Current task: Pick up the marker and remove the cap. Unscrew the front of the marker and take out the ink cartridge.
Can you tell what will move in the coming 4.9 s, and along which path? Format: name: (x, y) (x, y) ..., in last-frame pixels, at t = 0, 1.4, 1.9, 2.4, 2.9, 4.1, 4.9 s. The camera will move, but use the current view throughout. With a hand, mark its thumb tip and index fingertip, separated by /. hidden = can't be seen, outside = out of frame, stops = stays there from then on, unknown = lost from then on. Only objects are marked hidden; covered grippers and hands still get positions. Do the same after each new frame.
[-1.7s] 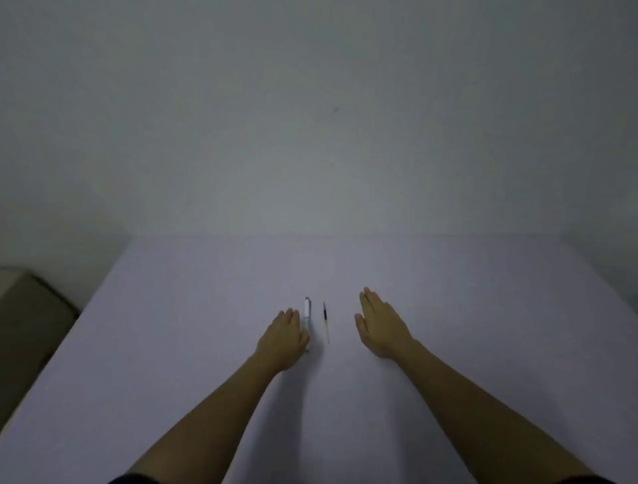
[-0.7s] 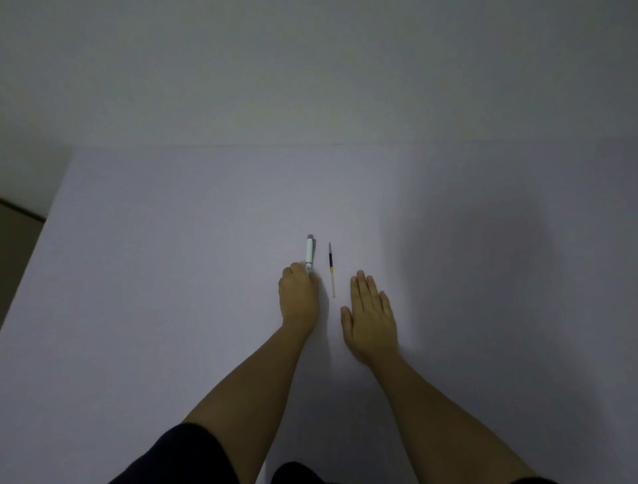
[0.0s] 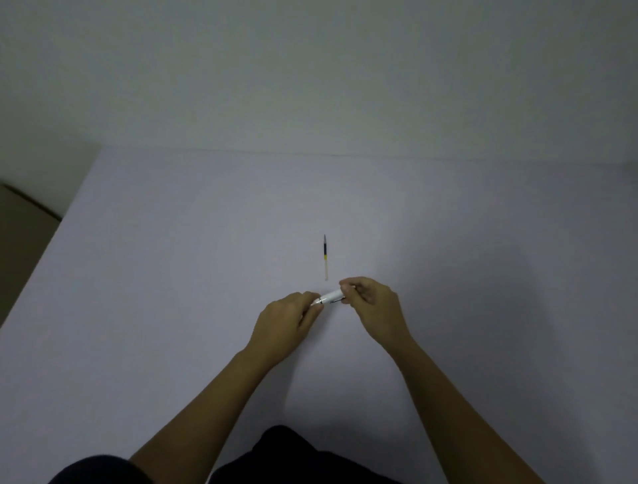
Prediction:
white marker body: (309, 305) (298, 307) (315, 304) stops
white marker cap with clip: (334, 296) (345, 326) stops
silver tapered marker front section: hidden (321, 290) (347, 303) (351, 296) (352, 303) stops
left hand: (319, 302)/(322, 293) (311, 308)/(309, 308) (324, 306)/(316, 298) stops
right hand: (346, 286)/(340, 284) (372, 293)/(369, 291) (343, 291)/(341, 309) (349, 291)/(342, 287) (347, 288)/(345, 301) (346, 307)/(350, 299) (353, 284)/(362, 306)

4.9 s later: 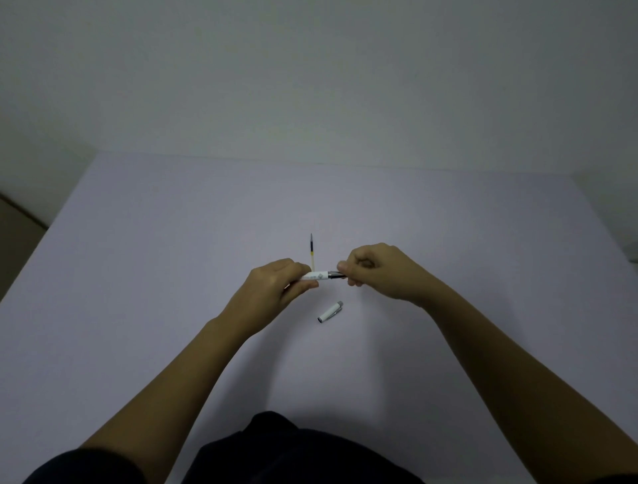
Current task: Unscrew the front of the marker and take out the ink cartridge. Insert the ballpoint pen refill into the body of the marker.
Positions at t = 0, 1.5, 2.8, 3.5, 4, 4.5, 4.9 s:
white marker body: (308, 276) (314, 269) (300, 266) (303, 264) (291, 261) (287, 240) (285, 238)
silver tapered marker front section: (340, 274) (331, 240) (339, 319) stops
white ink cartridge with black tip: hidden hidden (310, 244) (314, 245) (336, 237) (321, 252) (319, 254)
left hand: (312, 283)/(307, 276) (317, 272)/(317, 268) (304, 268)/(302, 265) (309, 265)/(305, 266) (295, 262)/(283, 273) (289, 240)/(286, 247) (289, 239)/(287, 247)
right hand: (337, 261)/(345, 281) (335, 234)/(339, 211) (340, 312)/(356, 311) (327, 240)/(321, 235) (347, 219)/(347, 217) (322, 236)/(326, 237) (312, 230)/(318, 231)

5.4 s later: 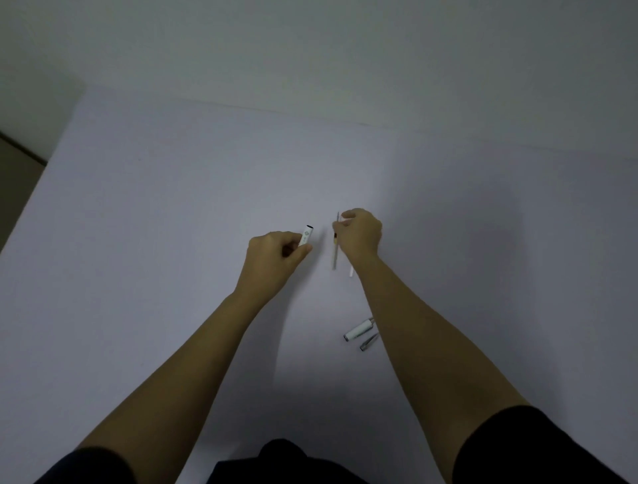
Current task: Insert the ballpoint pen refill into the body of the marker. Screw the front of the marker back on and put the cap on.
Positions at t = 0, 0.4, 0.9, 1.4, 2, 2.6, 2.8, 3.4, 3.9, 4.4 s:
white marker body: (304, 239) (324, 254) (340, 267) (343, 286) (325, 292) (326, 299) (325, 297) (329, 293) (335, 301) (336, 316)
silver tapered marker front section: (369, 342) (369, 342) (369, 342) (369, 342) (373, 343) (394, 245) (389, 244) (362, 272) (377, 304) (375, 317)
black and yellow ballpoint refill: (336, 240) (366, 207) (360, 255) (363, 283) (342, 289) (345, 294) (345, 292) hidden hidden hidden
left hand: (308, 242)/(302, 249) (327, 257)/(316, 266) (342, 270)/(326, 284) (344, 286)/(332, 304) (329, 291)/(315, 308) (326, 304)/(311, 313) (325, 303)/(311, 310) (329, 299)/(322, 301) (334, 303)/(340, 304) (335, 317)/(341, 323)
right hand: (340, 221)/(346, 216) (381, 187)/(381, 182) (376, 226)/(377, 221) (402, 283)/(391, 288) (374, 333)/(380, 332) (397, 238)/(401, 231) (391, 239)/(394, 229) (369, 264)/(369, 255) (379, 303)/(377, 299) (380, 316)/(377, 305)

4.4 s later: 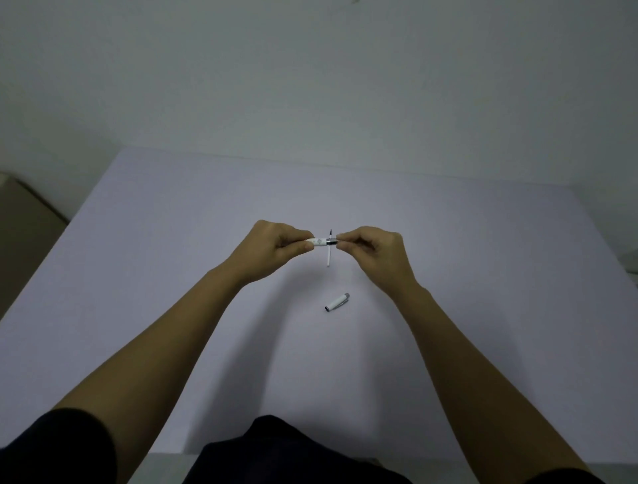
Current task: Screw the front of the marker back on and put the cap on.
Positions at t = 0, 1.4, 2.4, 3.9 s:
silver tapered marker front section: (337, 240) (348, 241) (351, 236) (345, 228)
left hand: (312, 241)/(316, 248) (323, 241)/(325, 248) (325, 239)/(328, 234) (317, 233)/(321, 230)
right hand: (341, 243)/(338, 237) (355, 240)/(352, 235) (351, 217)/(353, 244) (351, 223)/(350, 228)

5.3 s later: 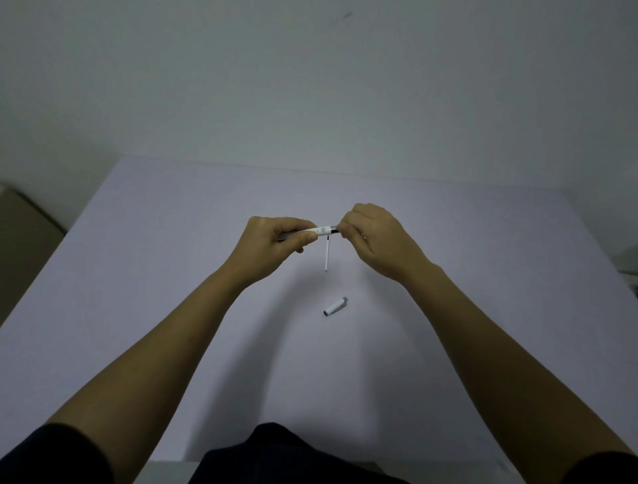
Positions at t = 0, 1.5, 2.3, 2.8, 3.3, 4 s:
white marker body: (310, 233) (299, 233) (288, 236) (298, 236) (304, 251) (310, 254)
white marker cap with clip: (335, 306) (336, 287) (343, 236) (331, 238) (323, 238) (310, 241)
silver tapered marker front section: (339, 230) (325, 229) (314, 233) hidden hidden hidden
left hand: (312, 232)/(316, 227) (301, 233)/(305, 232) (291, 236)/(296, 237) (298, 236)/(303, 235) (306, 250)/(299, 256) (311, 251)/(307, 261)
right hand: (340, 226)/(342, 231) (346, 286)/(347, 281) (353, 239)/(351, 230) (344, 239)/(339, 231) (334, 229)/(331, 216) (339, 271)/(347, 254)

